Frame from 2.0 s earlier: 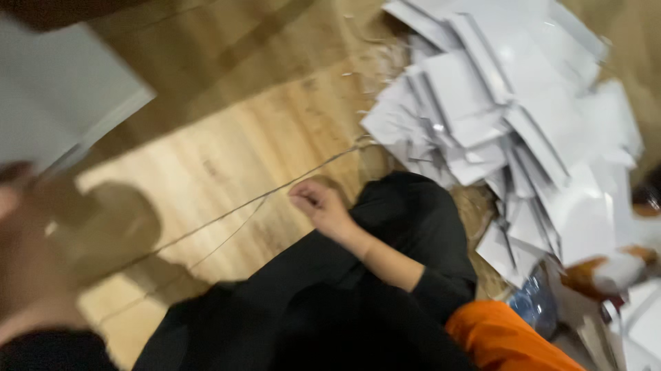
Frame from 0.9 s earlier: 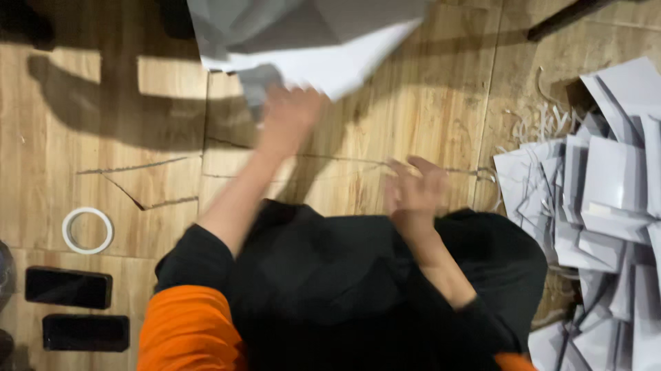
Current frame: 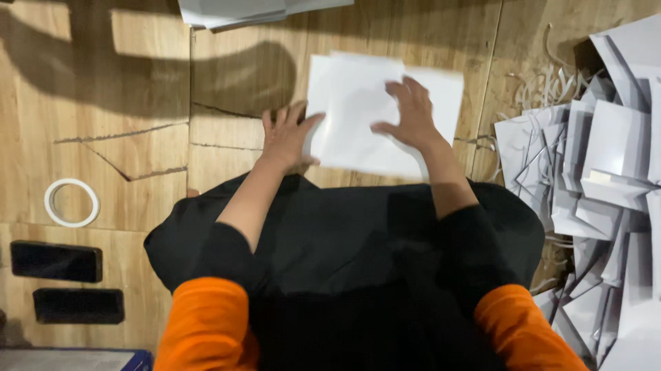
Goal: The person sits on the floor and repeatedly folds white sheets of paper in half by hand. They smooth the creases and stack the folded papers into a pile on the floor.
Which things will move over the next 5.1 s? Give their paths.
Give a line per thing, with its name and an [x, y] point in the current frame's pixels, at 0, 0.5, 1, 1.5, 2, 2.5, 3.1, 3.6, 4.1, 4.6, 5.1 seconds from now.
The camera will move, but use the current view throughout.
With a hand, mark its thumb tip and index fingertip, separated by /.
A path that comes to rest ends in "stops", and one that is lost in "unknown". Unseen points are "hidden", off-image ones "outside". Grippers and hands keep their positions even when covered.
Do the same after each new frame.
white paper sheet: [382, 115] [380, 130] [377, 133] [378, 132] [377, 131] [376, 131] [376, 130] [374, 127] [355, 109] stops
thin white tape backing strip: hidden hidden hidden hidden hidden hidden [381, 88] [466, 91] hidden hidden hidden
left hand: [319, 164]/[320, 116] [369, 128]/[356, 80] [372, 127]/[354, 81] [371, 127]/[355, 82] [371, 125]/[355, 79] [370, 124]/[355, 79] [370, 125]/[354, 80] [366, 119]/[348, 75] [368, 164]/[353, 122] [365, 162]/[355, 124] [365, 160]/[355, 125]
right hand: [371, 132]/[388, 88] [363, 104]/[367, 88] [416, 97]/[415, 104] [419, 94]/[420, 100] [412, 94]/[411, 94] [418, 91]/[416, 97] [413, 95]/[411, 96] [514, 85]/[506, 83] [401, 148]/[402, 140] [379, 161]/[381, 159] [390, 166]/[390, 160]

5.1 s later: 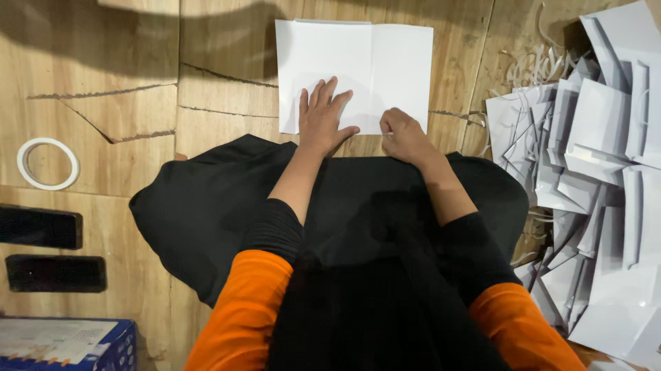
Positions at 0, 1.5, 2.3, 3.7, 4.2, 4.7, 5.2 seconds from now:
white paper sheet: [354, 78] [468, 4] [379, 64] [378, 65] [374, 72] [365, 66] [365, 67]
left hand: [359, 131]/[350, 95] [353, 51]/[349, 45] [332, 106]/[321, 103] [331, 106]/[323, 34] [363, 112]/[373, 67] [399, 113]/[406, 91] [401, 110]/[407, 95]
right hand: [383, 138]/[384, 132] [501, 65]/[517, 73] [412, 110]/[436, 102] [326, 44]/[365, 45] [424, 100]/[422, 94] [414, 107]/[425, 91] [416, 60]/[440, 64]

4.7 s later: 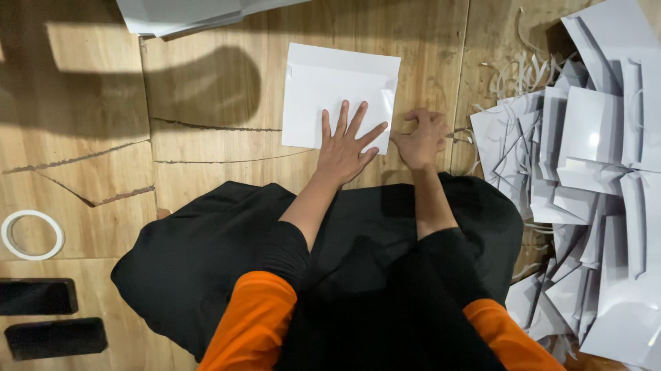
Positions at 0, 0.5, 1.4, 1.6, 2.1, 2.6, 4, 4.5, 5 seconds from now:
white paper sheet: [341, 99] [341, 99] [336, 124] [505, 60] [622, 180] stops
white paper sheet: hidden hidden [198, 6] [198, 6] outside outside [368, 129] [362, 124] [353, 130]
left hand: [379, 148]/[385, 123] [381, 144]/[387, 126] [353, 142]/[338, 115] [304, 96]/[306, 76] [207, 25]/[202, 22] [188, 32]/[197, 31] [326, 174]/[318, 134] [353, 125]/[340, 58] [353, 118]/[332, 82]
right hand: [396, 135]/[405, 118] [392, 90]/[418, 91] [378, 144]/[388, 139] [497, 136]/[499, 132] [452, 129]/[451, 127] [438, 129]/[435, 128] [373, 175]/[387, 146] [337, 99]/[344, 57] [392, 82]/[391, 83]

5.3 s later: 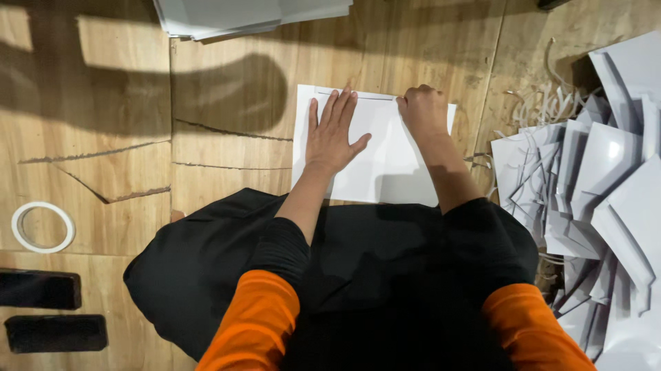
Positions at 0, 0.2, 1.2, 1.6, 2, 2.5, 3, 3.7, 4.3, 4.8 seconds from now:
white paper sheet: [372, 146] [371, 145] [370, 139] [355, 138] [354, 137] [352, 138] [353, 139] [354, 140] [355, 151] [354, 140]
thin white tape backing strip: [370, 96] [368, 95] [472, 93] hidden hidden hidden hidden hidden hidden hidden
left hand: [372, 135]/[354, 96] [371, 134]/[354, 95] [366, 127]/[349, 85] [367, 177]/[349, 135] [361, 180]/[350, 145] [359, 179]/[350, 146] [359, 179]/[350, 146] [359, 179]/[350, 149] stops
right hand: [404, 98]/[411, 104] [407, 95]/[410, 103] [510, 87]/[504, 84] [403, 162]/[403, 156] [369, 180]/[369, 177] [375, 188]/[377, 183] [368, 183]/[372, 180] [370, 181]/[372, 178] [403, 168]/[403, 167] [367, 175]/[369, 171]

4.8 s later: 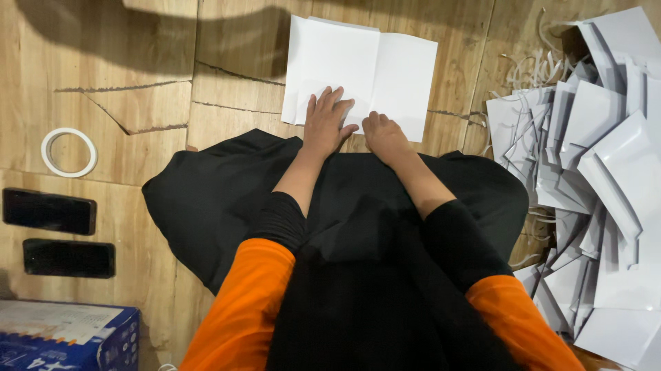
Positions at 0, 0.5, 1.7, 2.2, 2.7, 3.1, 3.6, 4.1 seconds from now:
white paper sheet: [359, 79] [362, 76] [383, 91] [386, 75] [382, 67] [384, 70] [384, 74] [385, 81]
left hand: [358, 127]/[352, 102] [359, 127]/[351, 127] [327, 100]/[327, 100] [335, 105]/[325, 105] [331, 103]/[324, 100] [334, 103]/[329, 74] [332, 104]/[334, 50] [342, 109]/[344, 48]
right hand: [370, 133]/[372, 129] [567, 149]/[604, 132] [426, 107]/[425, 105] [420, 117]/[431, 115] [378, 113]/[436, 79] [383, 113]/[393, 77] [330, 63]/[367, 61] [433, 84]/[440, 77]

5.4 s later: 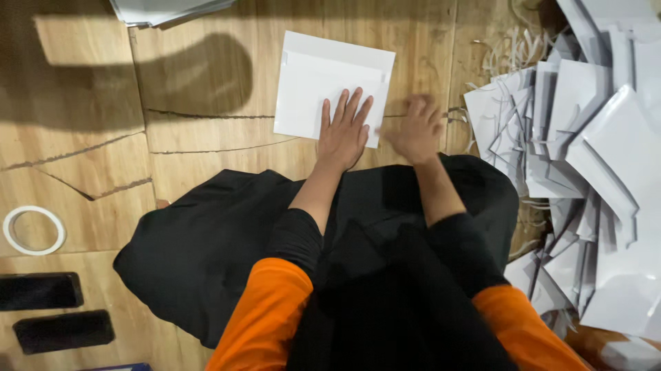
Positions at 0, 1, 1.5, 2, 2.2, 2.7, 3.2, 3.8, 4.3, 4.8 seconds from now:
white paper sheet: [335, 90] outside [653, 230] outside [635, 298] [591, 184] stops
white paper sheet: [170, 9] [170, 9] [170, 9] [170, 9] [170, 9] [170, 9] [170, 9] outside outside outside
pile of folded white papers: [573, 146] [573, 146] [574, 172] [572, 151] [575, 149] [592, 161] [569, 139] stops
left hand: [368, 124]/[372, 98] [317, 146]/[309, 123] [329, 168]/[318, 146] [346, 177]/[343, 160] [352, 191]/[349, 173] [371, 193]/[363, 181] [346, 185]/[342, 179] [196, 32]/[197, 22] [162, 21]/[159, 7] outside
right hand: [380, 129]/[408, 102] [636, 208]/outside [533, 159]/[592, 119] [570, 201]/[583, 179] [546, 215]/[564, 197] [558, 229]/[579, 210] [517, 212]/[534, 208] [531, 183]/[531, 177] [462, 134]/[459, 130] [342, 133]/[333, 127]

